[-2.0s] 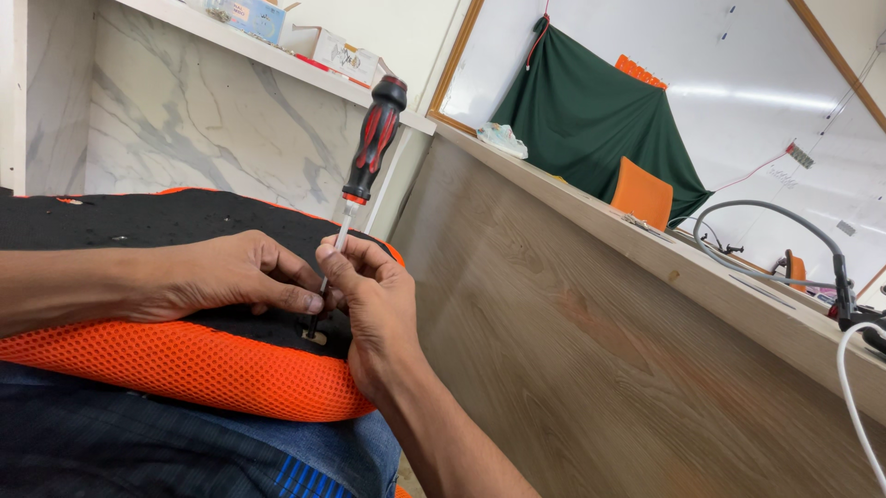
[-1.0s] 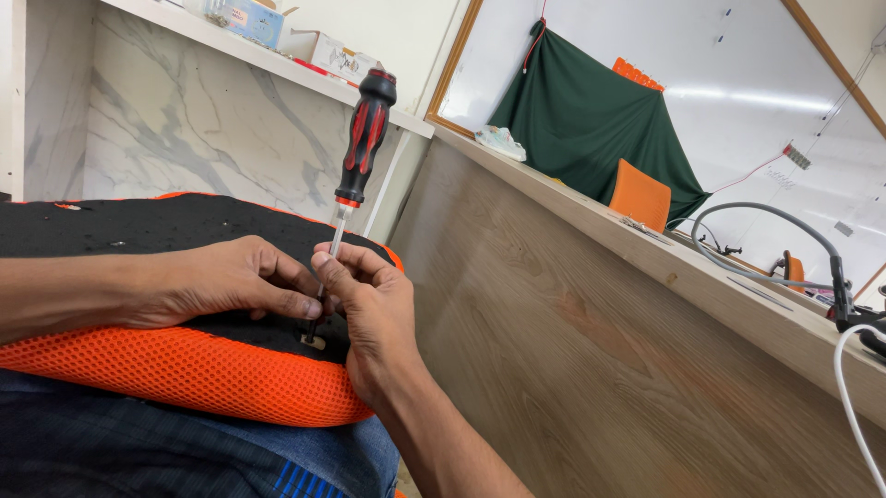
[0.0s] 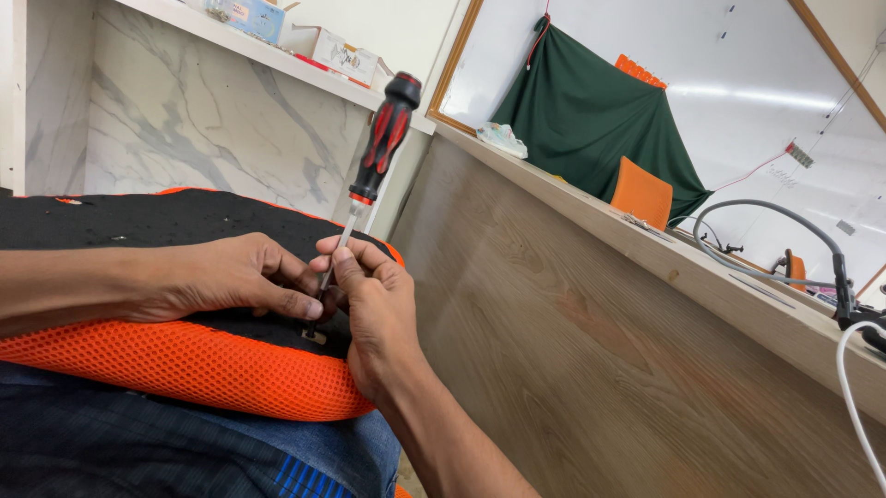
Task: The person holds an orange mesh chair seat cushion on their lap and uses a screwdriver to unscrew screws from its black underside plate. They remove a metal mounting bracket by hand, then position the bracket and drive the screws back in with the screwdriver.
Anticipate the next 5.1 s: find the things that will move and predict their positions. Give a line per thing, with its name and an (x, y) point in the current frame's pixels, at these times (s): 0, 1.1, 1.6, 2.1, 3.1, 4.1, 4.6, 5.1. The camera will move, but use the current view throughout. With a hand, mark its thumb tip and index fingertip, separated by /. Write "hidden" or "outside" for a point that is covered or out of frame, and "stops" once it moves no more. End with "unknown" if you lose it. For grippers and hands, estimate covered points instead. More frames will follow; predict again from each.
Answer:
red and black screwdriver: (360, 201) (335, 194) (351, 197) (399, 215) (179, 250) stops
dark metal screw: (312, 328) (310, 328) (311, 327) (311, 327) (311, 318) hidden hidden (315, 303)
left hand: (326, 312)/(318, 321) (324, 311)/(320, 316) (324, 310)/(320, 318) (332, 312)/(322, 318) (300, 294)/(300, 284) (301, 296)/(300, 288) stops
right hand: (337, 248)/(324, 247) (317, 247)/(314, 249) (334, 250)/(324, 247) (366, 253)/(356, 253) (314, 279)/(307, 285) (306, 303)/(296, 279) (301, 303)/(299, 277) (315, 325)/(299, 259)

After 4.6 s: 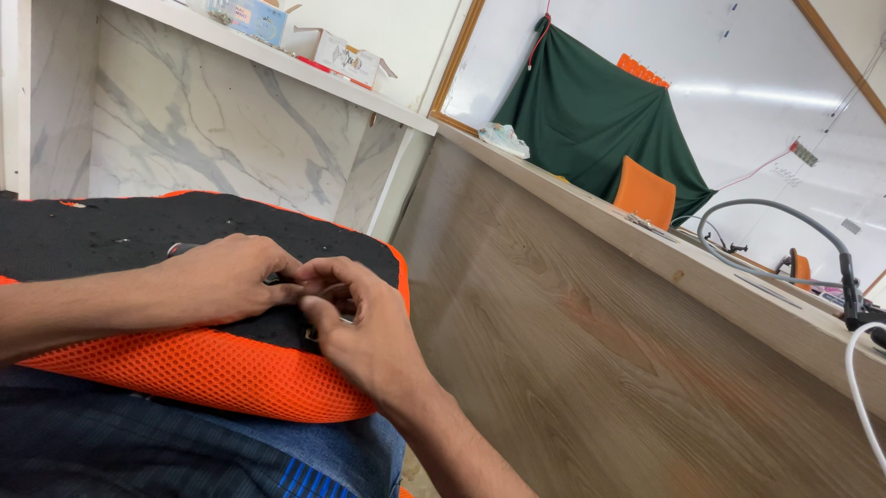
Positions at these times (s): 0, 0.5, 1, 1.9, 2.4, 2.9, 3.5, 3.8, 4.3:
right hand: (306, 305)/(303, 278) (320, 326)/(304, 260) (290, 326)/(311, 282) (305, 325)/(309, 260) (303, 323)/(322, 282) (289, 327)/(317, 279) (298, 324)/(312, 278) (303, 320)/(324, 282) (296, 321)/(323, 276)

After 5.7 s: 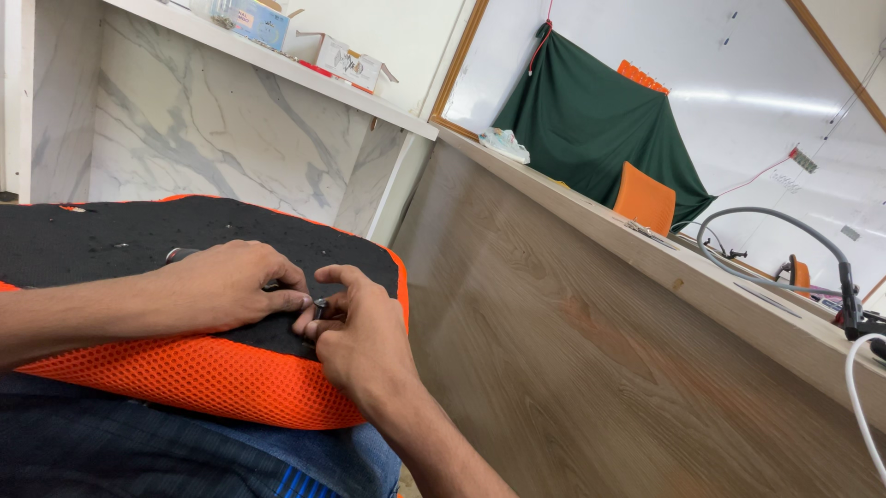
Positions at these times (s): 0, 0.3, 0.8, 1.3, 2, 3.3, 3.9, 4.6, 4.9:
red and black screwdriver: (184, 255) (183, 256) (198, 255) (199, 252) hidden hidden (134, 245) stops
dark metal screw: (320, 308) (324, 286) (334, 282) (315, 288) (298, 240) (289, 284) stops
dark metal screw: hidden hidden hidden hidden (250, 285) (265, 324) (345, 279) (319, 311) (318, 316)
left hand: (307, 306)/(299, 309) (305, 306)/(300, 303) (311, 312)/(332, 269) (320, 289)/(325, 296) (293, 242)/(291, 276) (282, 288)/(292, 302) (279, 295)/(274, 294) (280, 298)/(276, 286) (280, 297)/(276, 287)
right hand: (317, 328)/(322, 277) (322, 300)/(327, 264) (325, 298)/(339, 275) (319, 290)/(323, 286) (274, 299)/(294, 282) (276, 323)/(277, 313) (336, 290)/(339, 283) (307, 324)/(313, 317) (299, 331)/(327, 345)

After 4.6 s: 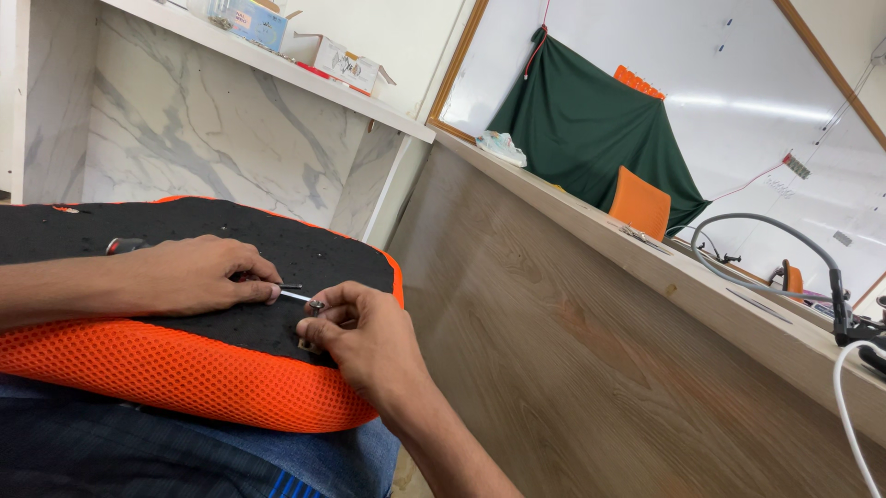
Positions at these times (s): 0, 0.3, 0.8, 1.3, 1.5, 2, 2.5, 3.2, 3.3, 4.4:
right hand: (303, 326)/(309, 318) (294, 333)/(322, 346) (294, 332)/(319, 348) (294, 339)/(326, 353) (287, 334)/(315, 349) (286, 334)/(315, 348) (287, 336)/(319, 344) (286, 332)/(313, 342) (291, 335)/(323, 351) (288, 333)/(315, 340)

